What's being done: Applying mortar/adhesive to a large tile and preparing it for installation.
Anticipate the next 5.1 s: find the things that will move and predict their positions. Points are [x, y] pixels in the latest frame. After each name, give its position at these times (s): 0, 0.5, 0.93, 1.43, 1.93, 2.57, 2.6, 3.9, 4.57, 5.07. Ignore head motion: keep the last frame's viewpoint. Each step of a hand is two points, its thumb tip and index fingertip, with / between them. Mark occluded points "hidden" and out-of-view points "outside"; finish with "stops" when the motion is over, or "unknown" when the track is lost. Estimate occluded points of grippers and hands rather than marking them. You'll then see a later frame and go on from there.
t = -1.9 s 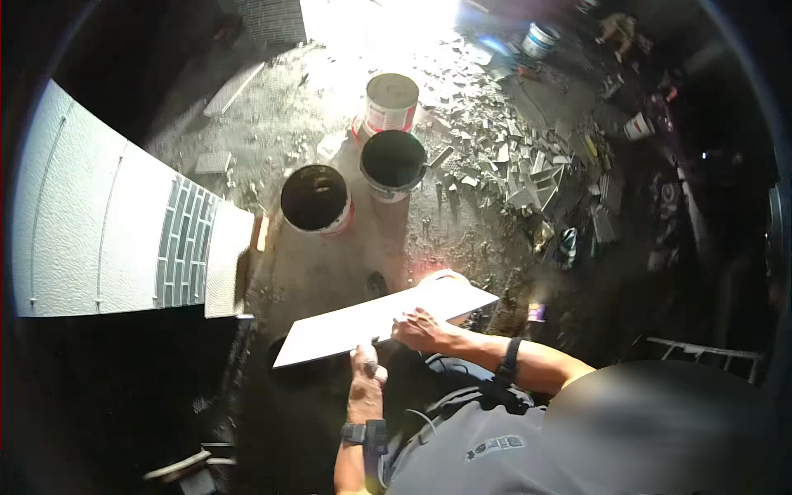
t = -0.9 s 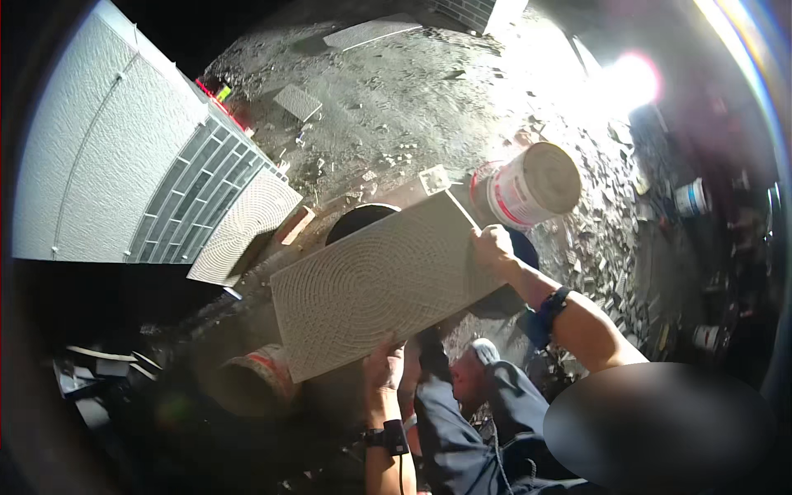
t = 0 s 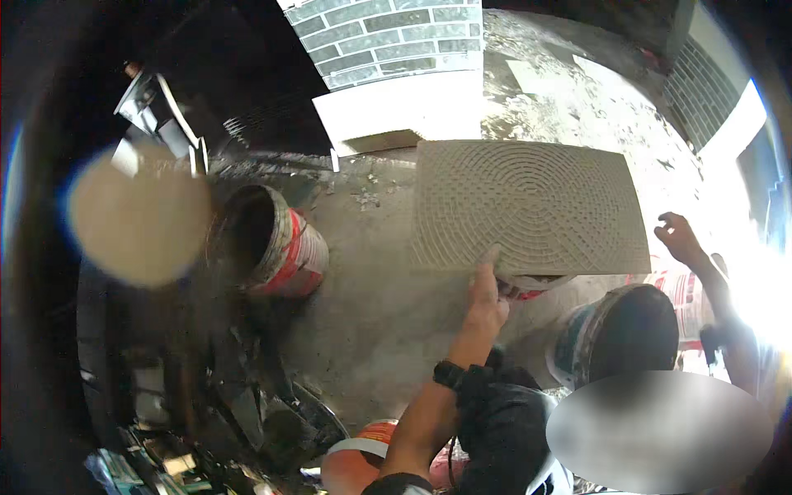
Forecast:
large rectangular tile with ribbed back: [526, 207] [455, 231] [435, 241] stops
wooden-handled trowel: hidden hidden [622, 413] [664, 384] [632, 440] [614, 410] [613, 416] [699, 402] [637, 355] [597, 366]
teal and white mortar bucket: [615, 337] [615, 337] [615, 337] [615, 337] [615, 337] [615, 337] [615, 337] [626, 353] [616, 344] [626, 337]
left hand: [494, 246]/[502, 246] [426, 325]/[404, 304] [450, 351]/[434, 322] [545, 324]/[543, 335] [537, 336]/[538, 341] [542, 364]/[536, 359] [542, 364]/[534, 360] [609, 309]/[597, 311] [626, 344]/[616, 317] [626, 330]/[612, 304]
right hand: [664, 228]/[666, 221] [689, 414]/[698, 392] [623, 456]/[628, 449] [664, 430]/[660, 436] [636, 483]/[619, 492] [605, 452]/[617, 444] [603, 458]/[614, 450] [687, 447]/[689, 453] [652, 391]/[654, 381] [599, 391]/[598, 393]

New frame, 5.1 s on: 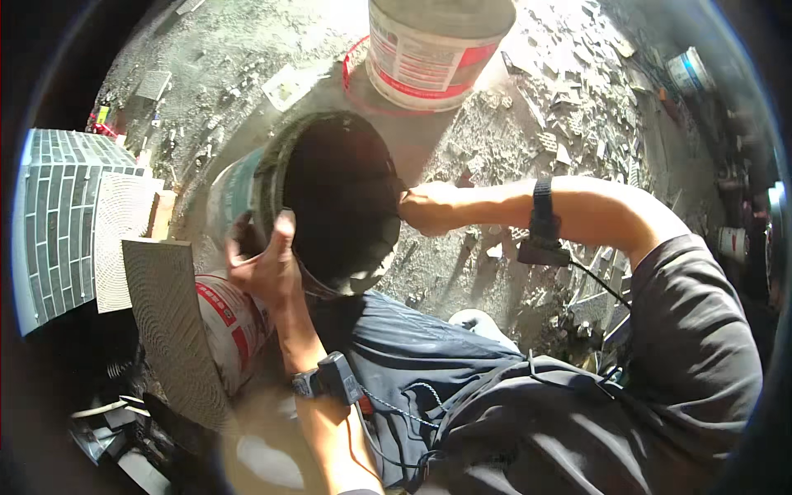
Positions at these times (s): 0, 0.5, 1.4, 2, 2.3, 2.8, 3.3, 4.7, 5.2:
wooden-handled trowel: [394, 202] [364, 281] [358, 233] [306, 298] [296, 264] [297, 172] [322, 168] [285, 201] [324, 193]
teal and white mortar bucket: [312, 204] [305, 219] [302, 202] [297, 222] [304, 220] [302, 192] [313, 188] [313, 230] [352, 229]
left hand: [286, 214]/[253, 215] [265, 251]/[236, 242] [278, 237]/[244, 225] [224, 279]/[217, 261] [245, 274]/[233, 241] [206, 202]/[206, 197] [222, 199]/[213, 192] [260, 273]/[227, 247] [305, 271]/[273, 234]
right hand: [416, 224]/[420, 223] [368, 298]/[383, 298] [337, 233]/[327, 226] [286, 309]/[310, 320] [276, 247]/[285, 258] [334, 182]/[332, 173] [335, 189]/[336, 187] [295, 225]/[293, 222] [320, 223]/[316, 219]

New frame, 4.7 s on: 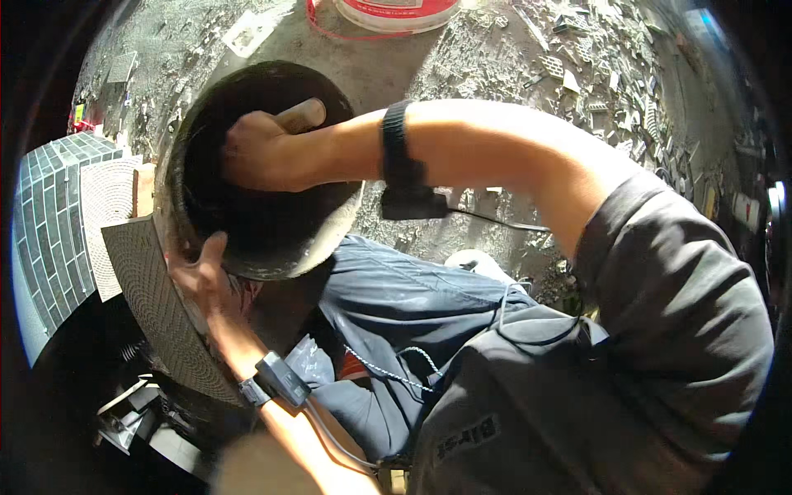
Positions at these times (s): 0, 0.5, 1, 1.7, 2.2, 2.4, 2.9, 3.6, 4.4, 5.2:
wooden-handled trowel: [247, 142] [293, 127] [315, 128] [341, 137] [339, 202] [333, 209] [294, 189] [130, 214] [87, 277] [308, 86]
teal and white mortar bucket: [262, 171] [294, 164] [311, 154] [313, 145] [288, 162] [271, 171] [231, 182] [217, 211] [223, 210] [245, 157]
left hand: [217, 227]/[185, 205] [262, 218]/[226, 183] [277, 209]/[232, 178] [313, 209]/[266, 177] [293, 224]/[250, 189] [273, 233]/[230, 203] [221, 236]/[188, 214] [206, 229]/[179, 220] [243, 212]/[205, 196] [231, 214]/[205, 200]
right hand: [260, 167]/[260, 164] [290, 160]/[287, 156] [305, 145]/[304, 142] [335, 155]/[324, 143] [349, 212]/[361, 196] [354, 214]/[370, 205] [341, 187]/[375, 189] [137, 243]/[180, 236] [127, 265]/[109, 242] [396, 105]/[397, 96]

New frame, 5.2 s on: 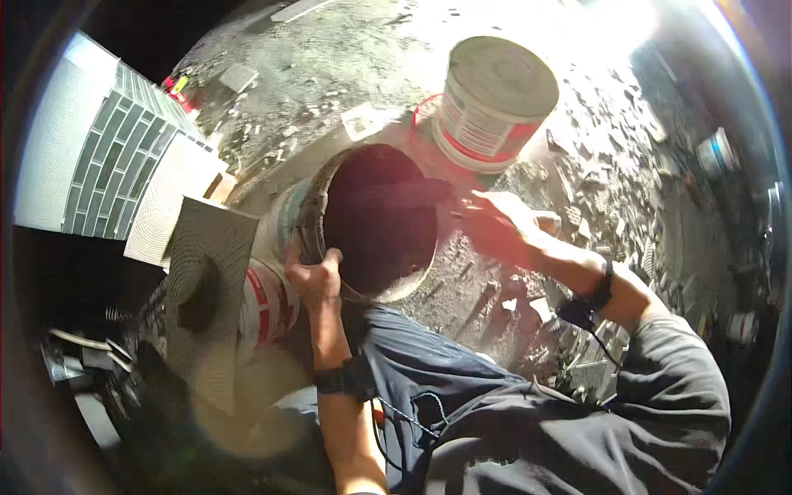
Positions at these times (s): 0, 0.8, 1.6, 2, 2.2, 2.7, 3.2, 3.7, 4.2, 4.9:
wooden-handled trowel: [415, 196] [384, 284] [394, 274] [405, 270] [399, 280] [178, 273] [162, 237] [436, 219] [397, 307] [361, 230]
teal and white mortar bucket: [356, 223] [371, 239] [352, 247] [347, 248] [333, 254] [340, 244] [349, 247] [371, 246] [363, 252] [339, 252]
left hand: [332, 255]/[310, 237] [370, 287]/[342, 257] [322, 290]/[300, 260] [319, 284]/[297, 254] [316, 278]/[293, 252] [330, 265]/[306, 246] [321, 280]/[299, 257] [350, 282]/[330, 253] [364, 286]/[338, 258] [301, 290]/[277, 267]
right hand: [465, 227]/[466, 221] [385, 293]/[384, 279] [438, 287]/[459, 289] [463, 292]/[476, 288] [470, 308]/[495, 309] [242, 277]/[226, 262] [233, 262]/[227, 240] [462, 244]/[462, 245] [415, 317]/[421, 314] [437, 280]/[434, 263]

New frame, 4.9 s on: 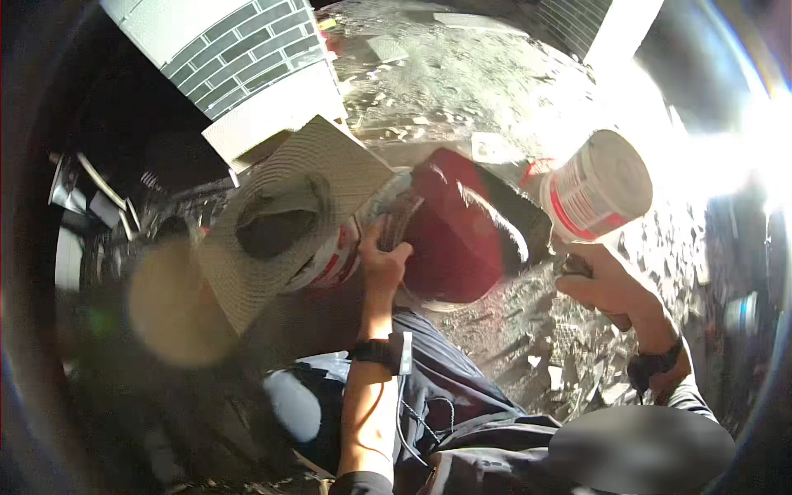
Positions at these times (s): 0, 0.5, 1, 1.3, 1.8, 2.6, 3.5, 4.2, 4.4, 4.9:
wooden-handled trowel: [510, 220] [271, 179] [314, 189] [327, 199] [381, 244] [484, 291] [395, 264] [394, 259] [398, 253] [399, 248]
teal and white mortar bucket: [445, 235] [455, 217] [483, 203] stops
left hand: [399, 249]/[385, 218] [421, 215]/[400, 203] [438, 246]/[421, 235] [363, 307]/[358, 305] [235, 283]/[251, 267] [290, 287]/[274, 290] [304, 264]/[283, 234] [312, 258]/[292, 228] [314, 256]/[293, 227] [319, 255]/[299, 224]
right hand: [552, 285]/[551, 272] [324, 204]/[317, 190] [354, 225]/[366, 216] [359, 232]/[369, 228] [409, 270]/[414, 261] [490, 354]/[502, 353] [385, 304]/[388, 313] [383, 294]/[386, 305] [380, 291]/[386, 301] [382, 287]/[386, 298]

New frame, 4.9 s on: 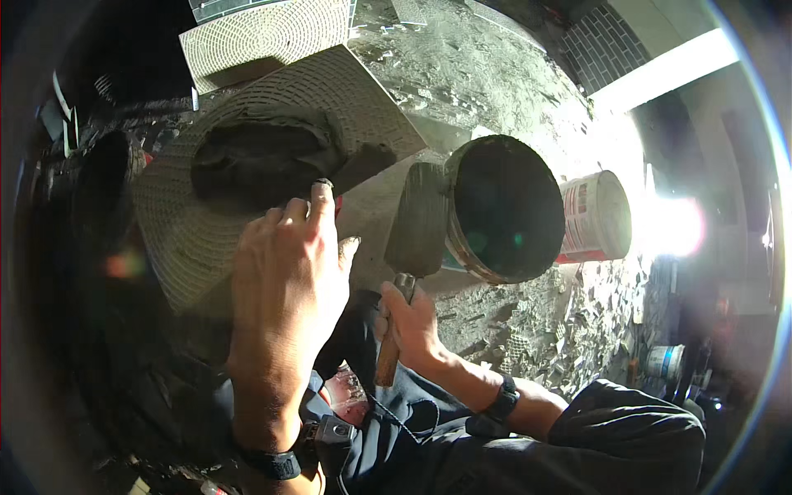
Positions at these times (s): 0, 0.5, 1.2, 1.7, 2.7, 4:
wooden-handled trowel: [415, 241] [410, 236] [417, 224] [425, 242] [375, 268] [596, 287]
left hand: [342, 241]/[319, 188] [346, 246]/[322, 190] [344, 245]/[319, 190] [333, 244]/[304, 191] [170, 218]/[133, 200] [453, 263]/[448, 249]
right hand: [386, 285]/[386, 297] [383, 281]/[385, 292] [391, 265]/[390, 282] [399, 300]/[399, 308] [397, 301]/[402, 283] [580, 338]/[574, 343]

